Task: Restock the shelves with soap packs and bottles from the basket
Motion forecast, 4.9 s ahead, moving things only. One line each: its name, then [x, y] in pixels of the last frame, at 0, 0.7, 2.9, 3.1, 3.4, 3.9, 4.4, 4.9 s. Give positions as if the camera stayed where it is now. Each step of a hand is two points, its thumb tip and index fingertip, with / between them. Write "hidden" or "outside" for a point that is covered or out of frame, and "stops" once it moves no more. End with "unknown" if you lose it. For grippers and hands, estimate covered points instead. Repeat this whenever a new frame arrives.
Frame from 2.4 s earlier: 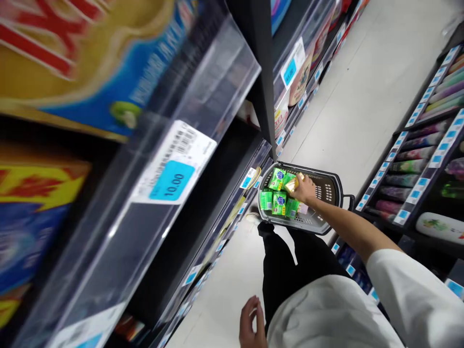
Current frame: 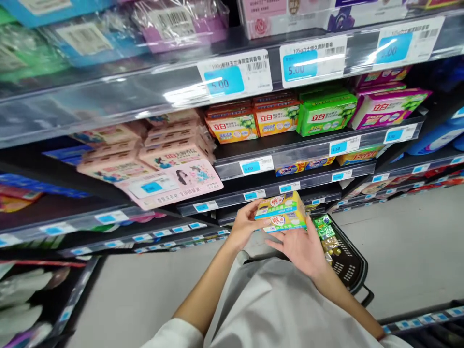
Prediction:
yellow soap pack: [281, 213] [234, 169] hidden hidden hidden hidden hidden hidden
yellow soap pack: [331, 246] [331, 246] [331, 246] [327, 243] [325, 243] [337, 253] [289, 278] [252, 280]
left hand: [271, 220]/[266, 201] [228, 172]/[222, 162] unknown
right hand: [300, 216]/[282, 212] [260, 246]/[251, 240] [321, 253]/[330, 246] [320, 249]/[328, 238] [319, 248]/[327, 236] [331, 251]/[347, 253] [273, 297]/[313, 281] [238, 299]/[272, 284]

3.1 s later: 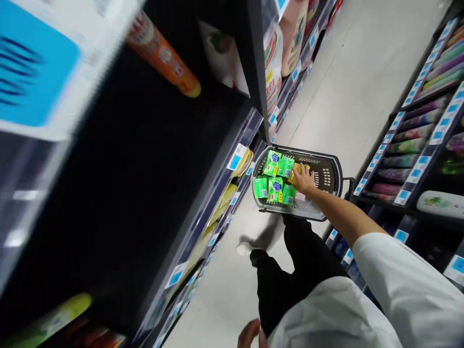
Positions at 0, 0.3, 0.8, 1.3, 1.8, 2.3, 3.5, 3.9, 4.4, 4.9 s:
yellow soap pack: [296, 174] [294, 174] [314, 191] hidden hidden hidden hidden hidden hidden hidden
right hand: [294, 186]/[293, 168] [292, 183]/[291, 165] [307, 196]/[322, 177] unknown

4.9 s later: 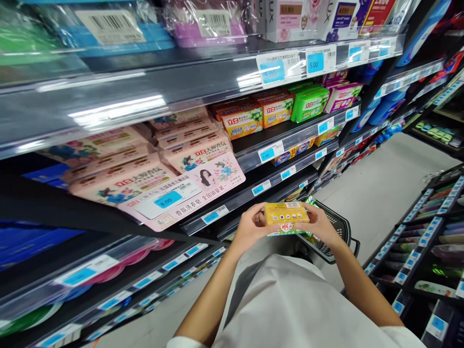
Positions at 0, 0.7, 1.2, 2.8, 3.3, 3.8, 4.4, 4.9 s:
yellow soap pack: [286, 217] [271, 200] [243, 167] hidden hidden [248, 152] [248, 152] hidden
left hand: [280, 229]/[273, 207] [271, 211]/[261, 194] [245, 167]/[234, 165] unknown
right hand: [294, 229]/[290, 208] [292, 212]/[298, 186] [299, 232]/[299, 214] [311, 240]/[307, 232] [308, 241]/[304, 235] [306, 238]/[302, 235] [304, 221]/[308, 222] [299, 219]/[305, 220]

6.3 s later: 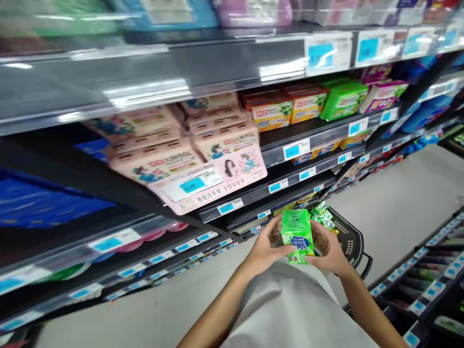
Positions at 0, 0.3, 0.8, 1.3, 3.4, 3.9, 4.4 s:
green soap pack: [297, 235] [277, 236] [246, 241] [239, 241] hidden hidden hidden
left hand: [295, 249]/[288, 215] [281, 256]/[267, 217] [245, 264]/[232, 230] [237, 264]/[224, 229] [233, 303]/[241, 287] [224, 299]/[235, 283] [234, 293]/[241, 277]
right hand: [304, 259]/[303, 221] [292, 254]/[282, 217] [264, 235]/[250, 215] [250, 234]/[247, 232] unknown

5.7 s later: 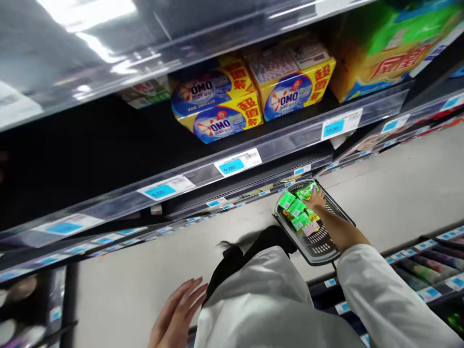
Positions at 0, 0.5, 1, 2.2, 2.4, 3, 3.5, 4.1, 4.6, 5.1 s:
green soap pack: [306, 191] [303, 190] hidden [89, 337] [111, 335] outside [109, 347] [51, 317] [17, 329] [36, 320]
left hand: [189, 295]/[195, 283] [193, 294]/[199, 287] [179, 278]/[192, 265] outside/[105, 313] [50, 346]/[120, 312] outside/[131, 325] outside/[102, 309] outside/[43, 292] outside/[41, 289] outside/[27, 289]
right hand: [299, 194]/[307, 194] [300, 194]/[307, 184] unknown

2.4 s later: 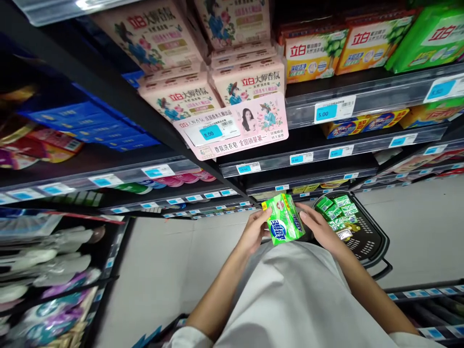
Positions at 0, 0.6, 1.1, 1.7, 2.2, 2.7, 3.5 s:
green soap pack: [283, 218] [283, 230] [287, 221] [284, 192] [269, 195] [268, 196] [264, 165]
left hand: [273, 208]/[277, 214] [282, 214]/[284, 221] [284, 209]/[283, 204] [271, 194]/[271, 186] [259, 195]/[260, 188] [266, 202]/[261, 185] [241, 200]/[238, 186]
right hand: [299, 211]/[292, 204] [299, 215]/[291, 211] [296, 215]/[293, 210] [293, 198]/[297, 190] [275, 209]/[271, 176] [277, 207]/[273, 180] [266, 173]/[270, 150]

